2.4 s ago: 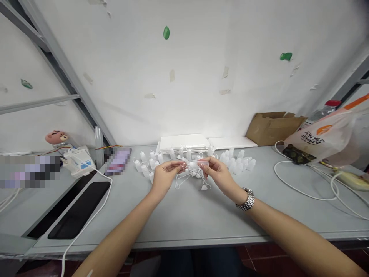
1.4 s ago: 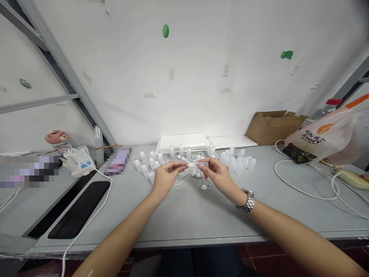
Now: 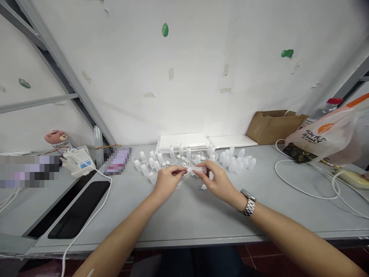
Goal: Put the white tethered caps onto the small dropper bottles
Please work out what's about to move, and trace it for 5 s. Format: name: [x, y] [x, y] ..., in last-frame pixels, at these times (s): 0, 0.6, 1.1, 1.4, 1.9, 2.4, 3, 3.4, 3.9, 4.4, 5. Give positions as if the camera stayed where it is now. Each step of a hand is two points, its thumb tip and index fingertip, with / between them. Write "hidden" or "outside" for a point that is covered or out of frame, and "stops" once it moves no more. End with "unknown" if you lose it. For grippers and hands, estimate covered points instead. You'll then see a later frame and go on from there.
left hand: [186, 171]/[188, 169] [181, 164]/[183, 164] [181, 163]/[183, 163] [181, 163]/[183, 163] [181, 163]/[183, 163] [182, 163]/[183, 164] [182, 163]/[183, 164] [182, 163]/[183, 164] [182, 164]/[183, 166] [185, 165]/[186, 167] [180, 158]/[182, 162]

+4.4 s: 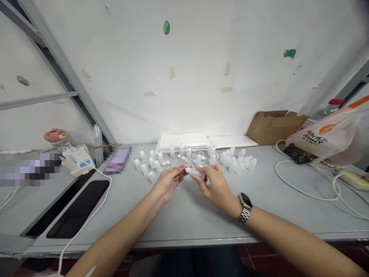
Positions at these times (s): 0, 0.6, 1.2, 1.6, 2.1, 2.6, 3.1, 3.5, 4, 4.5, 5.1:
small translucent dropper bottle: [195, 172] [197, 170] [230, 139] [227, 159] [222, 163] [224, 162] [223, 165] stops
white tethered cap: [187, 169] [188, 165] [227, 131] hidden hidden hidden hidden hidden hidden hidden hidden
left hand: [185, 165]/[186, 167] [180, 158]/[183, 162] [185, 171]/[186, 167] [179, 169]/[179, 167] [180, 170]/[175, 176] [181, 171]/[176, 174] [178, 172]/[177, 174] [178, 169]/[178, 172] [178, 165]/[177, 168] [180, 162]/[177, 165] [181, 161]/[177, 166]
right hand: [196, 177]/[195, 172] [197, 170]/[196, 166] [227, 140]/[226, 142] [221, 163]/[225, 161] [219, 167]/[223, 169] [218, 165]/[226, 169] [223, 159]/[224, 162] [220, 159]/[222, 161] [231, 153]/[234, 155] [232, 165]/[236, 164] [227, 157]/[235, 161]

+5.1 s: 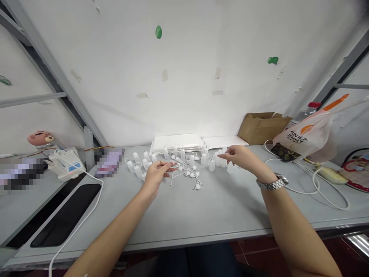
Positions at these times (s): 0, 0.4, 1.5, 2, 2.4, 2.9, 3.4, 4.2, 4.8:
small translucent dropper bottle: [225, 158] [195, 178] [189, 172] [190, 173] [190, 174] [187, 175] [187, 174] [187, 174] [198, 157]
white tethered cap: [175, 165] [176, 166] [183, 167] [185, 168] [185, 169] [185, 168] [184, 166] [183, 166] [197, 150]
left hand: [174, 162]/[170, 167] [178, 163]/[173, 167] [181, 168]/[184, 165] [185, 170]/[180, 168] [184, 168]/[180, 165] [187, 170]/[183, 162] [184, 168]/[181, 158] [184, 169]/[183, 155] [181, 169]/[181, 160]
right hand: [219, 157]/[226, 160] [195, 182]/[193, 178] [187, 178]/[198, 182] [187, 178]/[196, 182] [188, 177]/[193, 179] [185, 180]/[195, 185] [184, 180]/[195, 185] [186, 179]/[188, 187] [197, 162]/[191, 167]

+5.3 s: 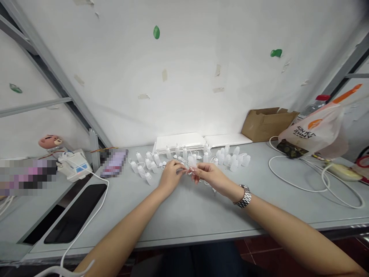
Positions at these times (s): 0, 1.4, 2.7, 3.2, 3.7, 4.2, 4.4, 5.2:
small translucent dropper bottle: [193, 164] [189, 173] [189, 170] [191, 170] [189, 172] [190, 173] [188, 175] [183, 177]
white tethered cap: [188, 158] [183, 166] [182, 164] [184, 164] [182, 165] [184, 166] [183, 167] [178, 172]
left hand: [185, 169]/[187, 169] [184, 166]/[184, 161] [182, 164]/[184, 161] [183, 165]/[183, 162] [182, 164]/[182, 160] [183, 166]/[185, 161] [183, 165]/[185, 161] [181, 164]/[181, 159]
right hand: [192, 169]/[191, 177] [188, 176]/[196, 187] [192, 168]/[188, 178] [187, 174]/[191, 176] [190, 169]/[187, 179] [189, 174]/[190, 182] [189, 174]/[188, 183] [187, 179]/[190, 186]

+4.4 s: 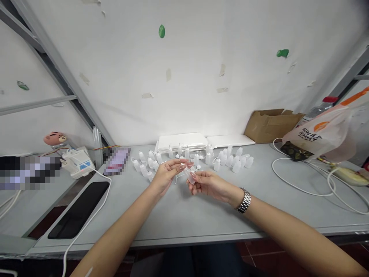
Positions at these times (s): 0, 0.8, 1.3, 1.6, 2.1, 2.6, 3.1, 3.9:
small translucent dropper bottle: [191, 175] [186, 177] [189, 166] [189, 167] [190, 168] stops
white tethered cap: [186, 167] [180, 171] [180, 159] [180, 161] [180, 163] [180, 164] [181, 164] [184, 166]
left hand: [186, 165]/[188, 161] [184, 164]/[184, 159] [175, 157]/[177, 156] [176, 158]/[178, 158] [178, 159]/[181, 160] [178, 160]/[180, 160] [178, 160]/[180, 160] [181, 163]/[183, 163]
right hand: [192, 174]/[191, 184] [189, 179]/[192, 186] [194, 170]/[196, 178] [193, 171]/[196, 179] [193, 172]/[196, 179] [193, 172]/[196, 179] [193, 172]/[195, 179] [194, 172]/[200, 179]

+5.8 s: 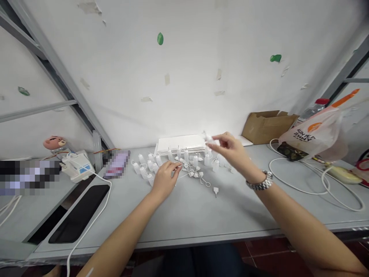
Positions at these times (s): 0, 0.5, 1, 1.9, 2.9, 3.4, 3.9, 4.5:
small translucent dropper bottle: [209, 140] [215, 143] [213, 149] [212, 152] stops
small translucent dropper bottle: hidden hidden hidden [227, 151] [234, 133] [195, 159] [189, 168] [191, 171]
right hand: [208, 145]/[209, 143] [214, 142]/[216, 139] [213, 150]/[213, 146] [230, 147]/[228, 146] [235, 130]/[233, 129] [196, 161]/[193, 162] [189, 174]/[188, 174] [189, 175]/[188, 172]

